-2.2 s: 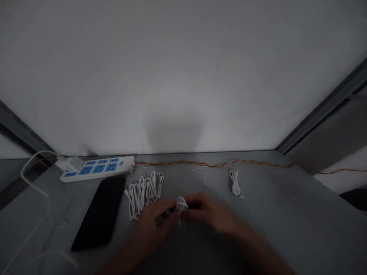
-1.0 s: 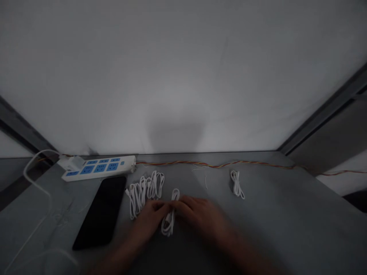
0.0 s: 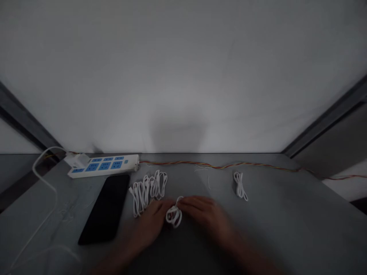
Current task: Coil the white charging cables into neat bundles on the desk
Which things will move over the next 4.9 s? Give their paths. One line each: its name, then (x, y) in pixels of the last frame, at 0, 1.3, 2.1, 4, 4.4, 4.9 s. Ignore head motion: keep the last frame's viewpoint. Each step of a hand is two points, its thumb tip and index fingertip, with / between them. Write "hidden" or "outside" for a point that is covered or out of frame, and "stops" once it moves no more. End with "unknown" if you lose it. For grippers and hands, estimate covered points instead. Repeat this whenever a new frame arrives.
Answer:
white charging cable: (174, 214) (252, 186) stops
white charging cable: (160, 185) (160, 181) (175, 195) (192, 194) (189, 189) (189, 199)
left hand: (169, 198)/(175, 207) (161, 194)/(167, 190) (176, 216)/(180, 214) (168, 197)/(167, 200) (160, 187)/(160, 190) (171, 199)/(172, 202)
right hand: (182, 210)/(173, 207) (253, 181)/(253, 185) (184, 198)/(179, 192) (209, 172)/(207, 173) (222, 163)/(215, 168) (201, 175)/(202, 183)

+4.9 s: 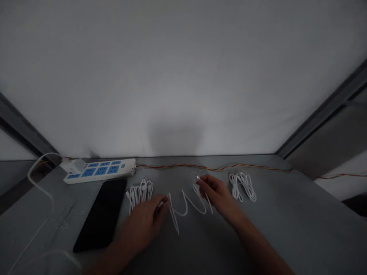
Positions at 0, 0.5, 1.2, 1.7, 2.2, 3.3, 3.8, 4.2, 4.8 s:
white charging cable: (185, 202) (179, 190) stops
left hand: (167, 202)/(169, 205) (160, 195)/(162, 186) (161, 199)/(166, 196) (162, 202)/(166, 199) (161, 201)/(165, 200) (159, 195)/(162, 193) stops
right hand: (196, 178)/(197, 186) (195, 191)/(195, 190) (190, 197)/(187, 197) (190, 197)/(189, 197) (189, 196)/(188, 196) (193, 189)/(191, 189) stops

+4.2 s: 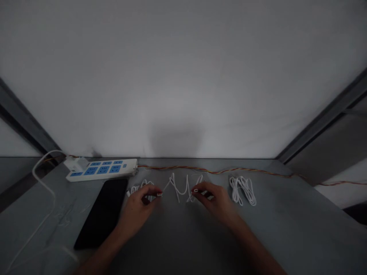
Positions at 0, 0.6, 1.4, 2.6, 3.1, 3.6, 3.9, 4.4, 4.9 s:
white charging cable: (181, 189) (181, 189) (178, 194) (180, 182) (183, 174) (182, 174) (182, 174) (184, 195) (183, 206)
left hand: (159, 195)/(161, 192) (159, 195)/(161, 193) (157, 193)/(154, 193) (145, 180)/(134, 186) (130, 171)/(125, 183) unknown
right hand: (193, 191)/(191, 191) (193, 191)/(191, 191) (199, 183)/(203, 189) (214, 172)/(214, 169) (223, 168)/(221, 166) (226, 168)/(222, 166) (219, 169)/(214, 169) (200, 185)/(203, 193) (185, 203)/(194, 201)

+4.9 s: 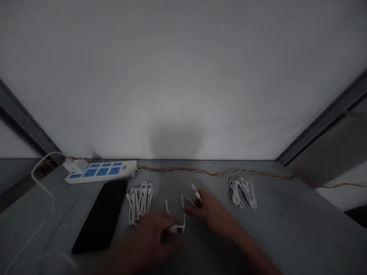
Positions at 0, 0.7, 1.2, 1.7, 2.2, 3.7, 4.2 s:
white charging cable: (183, 209) (180, 213) (176, 213) (176, 214) (176, 224) (174, 211) (178, 212)
left hand: (180, 236)/(179, 238) (168, 202)/(171, 192) (175, 210)/(168, 190) (178, 227)/(178, 197) (174, 240)/(174, 198) (178, 215)/(184, 213) (177, 212)/(176, 228)
right hand: (185, 206)/(194, 204) (178, 208)/(174, 209) unknown

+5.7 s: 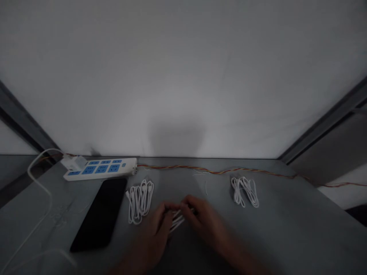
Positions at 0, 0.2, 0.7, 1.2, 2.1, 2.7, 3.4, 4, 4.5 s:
white charging cable: (178, 220) (177, 229) (180, 230) (178, 242) (181, 228) (172, 205) (178, 207) (181, 208) (180, 205)
left hand: (172, 208)/(178, 208) (179, 214)/(183, 222) (186, 223)/(182, 240) (182, 230)/(182, 251) (187, 229)/(183, 238) (172, 202)/(178, 206) (177, 207)/(182, 218) (177, 213)/(187, 205) (170, 216)/(181, 200)
right hand: (180, 204)/(179, 213) (183, 211)/(181, 216) (180, 216)/(180, 220) (183, 222)/(181, 229) (180, 216)/(180, 220) (209, 189)/(207, 193) (177, 209)/(173, 211) (177, 216)/(176, 223) (173, 215)/(171, 221)

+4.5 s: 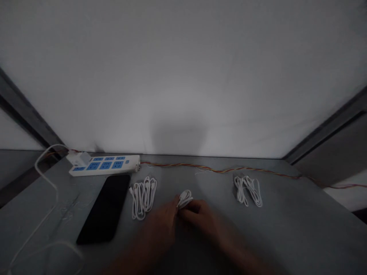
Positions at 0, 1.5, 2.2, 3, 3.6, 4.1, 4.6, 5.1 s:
white charging cable: (183, 202) (182, 204) (187, 207) (190, 212) (186, 207) (182, 201) (182, 201) (186, 222)
left hand: (172, 213)/(183, 198) (174, 214)/(186, 194) (176, 221)/(187, 203) (182, 216)/(187, 211) (177, 213)/(182, 209) (177, 208)/(180, 208) (179, 208)/(180, 204) (175, 220)/(187, 212)
right hand: (176, 212)/(174, 218) (185, 209)/(178, 214) (179, 217)/(178, 221) (183, 224)/(186, 231) (181, 218)/(177, 216) (181, 207)/(177, 215) (184, 215)/(180, 220) (188, 221)/(188, 227)

